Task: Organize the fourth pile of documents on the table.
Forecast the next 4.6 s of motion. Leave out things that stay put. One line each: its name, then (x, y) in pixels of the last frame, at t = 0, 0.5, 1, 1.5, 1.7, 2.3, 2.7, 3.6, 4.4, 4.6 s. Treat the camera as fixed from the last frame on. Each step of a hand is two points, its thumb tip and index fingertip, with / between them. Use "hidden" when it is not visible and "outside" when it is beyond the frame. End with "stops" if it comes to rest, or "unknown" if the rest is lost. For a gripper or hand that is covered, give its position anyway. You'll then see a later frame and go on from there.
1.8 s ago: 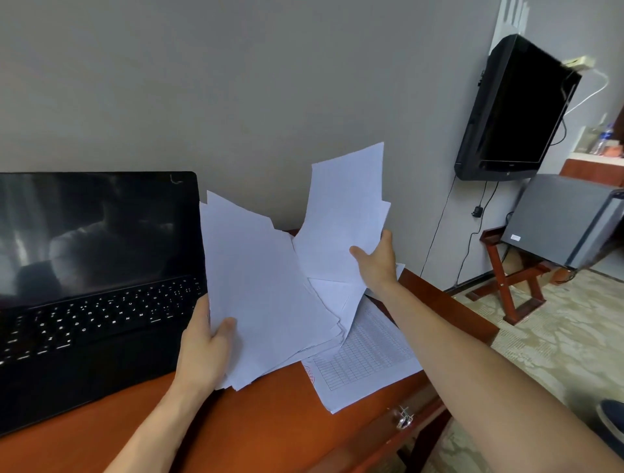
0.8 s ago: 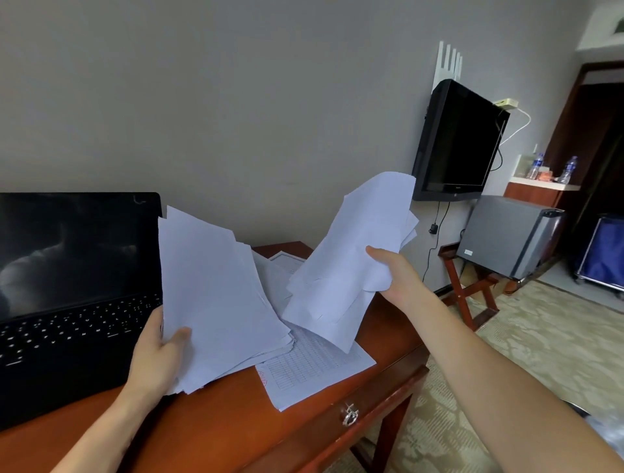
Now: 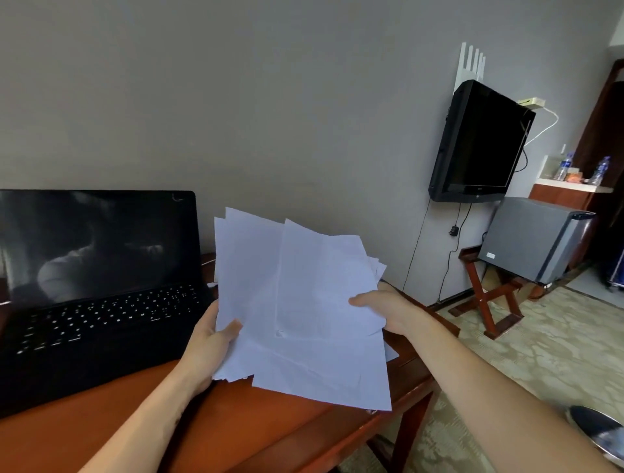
stack of white documents: (268, 302) (288, 320) (285, 320) (286, 310) (290, 309) (289, 327) (289, 328) (286, 331) (263, 291) (241, 283)
bunch of printed forms and certificates: (355, 287) (355, 287) (355, 287) (355, 287) (355, 287) (355, 287) (355, 287) (355, 287) (349, 311) (340, 308)
left hand: (243, 319)/(241, 296) (258, 319)/(255, 304) (253, 326)/(245, 301) (257, 322)/(245, 296) (265, 323)/(252, 300) (264, 327)/(260, 309) (266, 329)/(258, 310) (262, 318)/(264, 316) (232, 308)/(230, 281) (216, 305)/(209, 278)
right hand: (349, 304)/(347, 292) (334, 304)/(340, 290) (361, 307)/(355, 299) (336, 316)/(328, 313) (332, 315)/(329, 304) (346, 312)/(335, 312) (336, 316)/(335, 327) (331, 322)/(342, 302) (346, 301)/(350, 290) (344, 302)/(341, 299)

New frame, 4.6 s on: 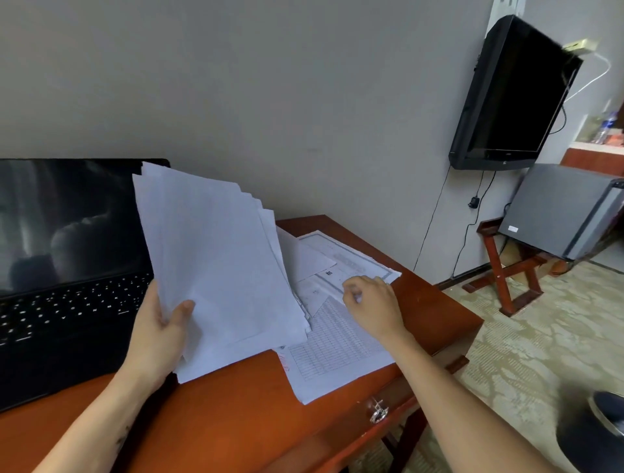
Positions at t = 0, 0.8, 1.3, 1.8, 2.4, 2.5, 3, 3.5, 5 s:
stack of white documents: (220, 271) (188, 268) (190, 268) (189, 263) (194, 265) (194, 265) (196, 269) (197, 272) (236, 283)
bunch of printed forms and certificates: (336, 312) (336, 309) (334, 298) (313, 271) (326, 293) (324, 293) (337, 331) (334, 364) (386, 338)
left hand: (189, 298)/(181, 266) (167, 298)/(149, 267) (169, 298)/(152, 265) (167, 296)/(151, 264) (172, 299)/(157, 266) (173, 298)/(157, 265) (174, 300)/(158, 268) (176, 307)/(158, 273) (198, 309)/(191, 277)
right hand: (347, 290)/(344, 285) (328, 264)/(327, 264) (319, 261)/(318, 262) (368, 258)/(368, 258) (347, 295)/(382, 291) (351, 298)/(375, 293) (380, 331)/(380, 317) (360, 353)/(384, 329) (431, 319)/(430, 311)

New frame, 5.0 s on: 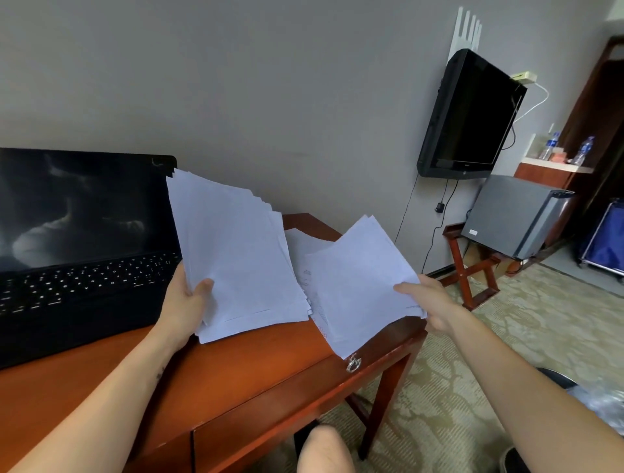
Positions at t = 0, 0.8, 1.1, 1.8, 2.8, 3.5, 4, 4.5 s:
stack of white documents: (239, 258) (251, 267) (260, 274) (271, 293) (188, 257) (163, 243) (164, 244) (165, 239)
bunch of printed forms and certificates: (359, 285) (398, 237) (359, 238) hidden hidden hidden hidden hidden
sheets with ID card photocopy: (302, 246) (302, 246) (302, 246) (302, 246) (288, 259) (283, 258) (290, 263) (294, 269)
left hand: (208, 278)/(201, 253) (221, 282)/(216, 258) (231, 284)/(229, 260) (238, 277)/(236, 274) (164, 275)/(153, 250) (147, 269)/(132, 245) stops
right hand: (394, 289)/(395, 284) (432, 269)/(431, 262) (386, 270)/(387, 264) (318, 297)/(315, 279) (292, 276)/(321, 266) (291, 282)/(286, 273) (298, 275)/(307, 283) (304, 286)/(300, 280)

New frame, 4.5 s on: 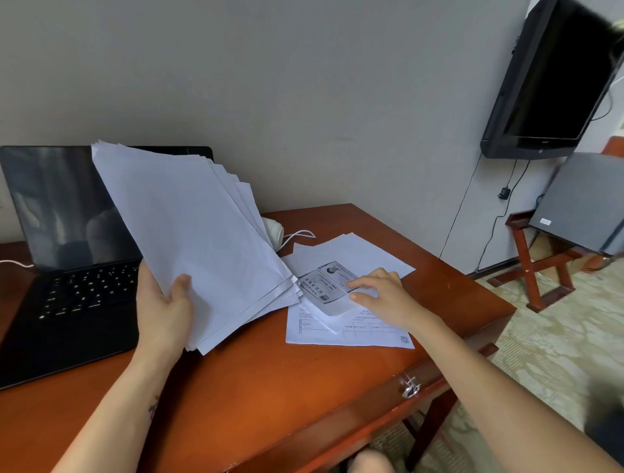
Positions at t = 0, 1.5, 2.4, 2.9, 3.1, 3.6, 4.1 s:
stack of white documents: (198, 242) (210, 248) (313, 318) (318, 310) (316, 321) (313, 320) (319, 261)
sheets with ID card photocopy: (346, 291) (393, 261) (324, 292) (325, 291) (321, 308) (316, 315) (327, 260)
left hand: (183, 274)/(165, 245) (195, 276)/(179, 247) (262, 292)/(286, 296) (261, 291)/(282, 295) (276, 303)/(285, 299) (276, 328)/(275, 300) (261, 292)/(257, 248)
right hand: (351, 293)/(345, 284) (412, 281)/(418, 266) (354, 304)/(344, 284) (386, 295)/(378, 287) (363, 314)/(367, 280) (374, 314)/(370, 289) (363, 270)/(360, 253)

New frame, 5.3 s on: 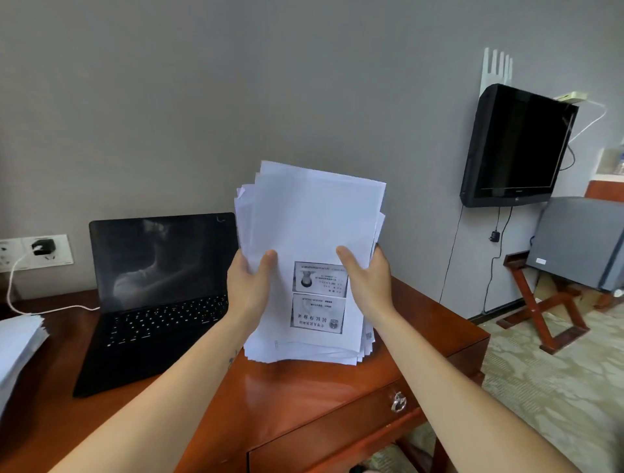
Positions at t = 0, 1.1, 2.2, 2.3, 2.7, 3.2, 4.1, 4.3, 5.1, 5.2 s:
stack of white documents: (310, 263) (310, 279) (311, 286) (308, 288) (305, 277) (302, 275) (55, 326) outside outside outside
sheets with ID card photocopy: (314, 261) (310, 285) (311, 291) (311, 293) (307, 283) (303, 278) (55, 326) outside outside outside
left hand: (270, 250)/(261, 241) (279, 250)/(266, 238) (272, 255)/(267, 248) (271, 255)/(266, 249) (268, 261)/(258, 250) (257, 297)/(248, 282) outside outside outside outside
right hand: (343, 249)/(351, 238) (344, 243)/(368, 223) (336, 255)/(379, 222) (333, 273)/(356, 252) (334, 266)/(345, 253) (325, 260)/(336, 254) (53, 317)/(52, 297) outside outside outside

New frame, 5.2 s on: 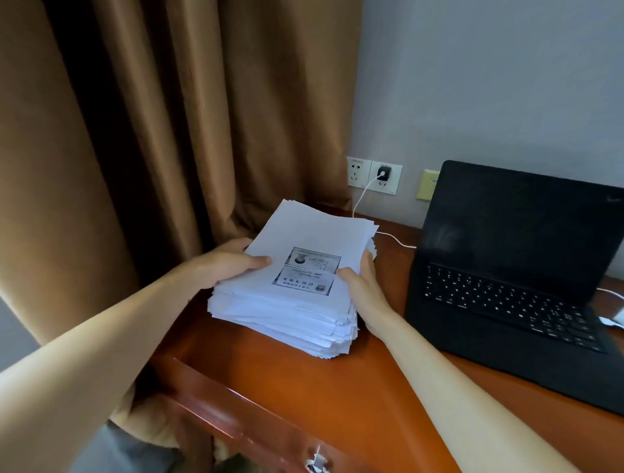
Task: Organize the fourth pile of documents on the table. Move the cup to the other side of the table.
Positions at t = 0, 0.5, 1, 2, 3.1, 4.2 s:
stack of white documents: (304, 261) (306, 253) (300, 244) (300, 244) hidden hidden
sheets with ID card photocopy: (306, 257) (307, 250) (300, 242) (300, 242) hidden hidden
left hand: (274, 261)/(270, 253) (270, 259)/(257, 234) (329, 308)/(336, 282) (602, 320)/(607, 300) outside outside
right hand: (332, 268)/(348, 244) (344, 276)/(345, 257) (422, 343)/(405, 314) outside outside outside

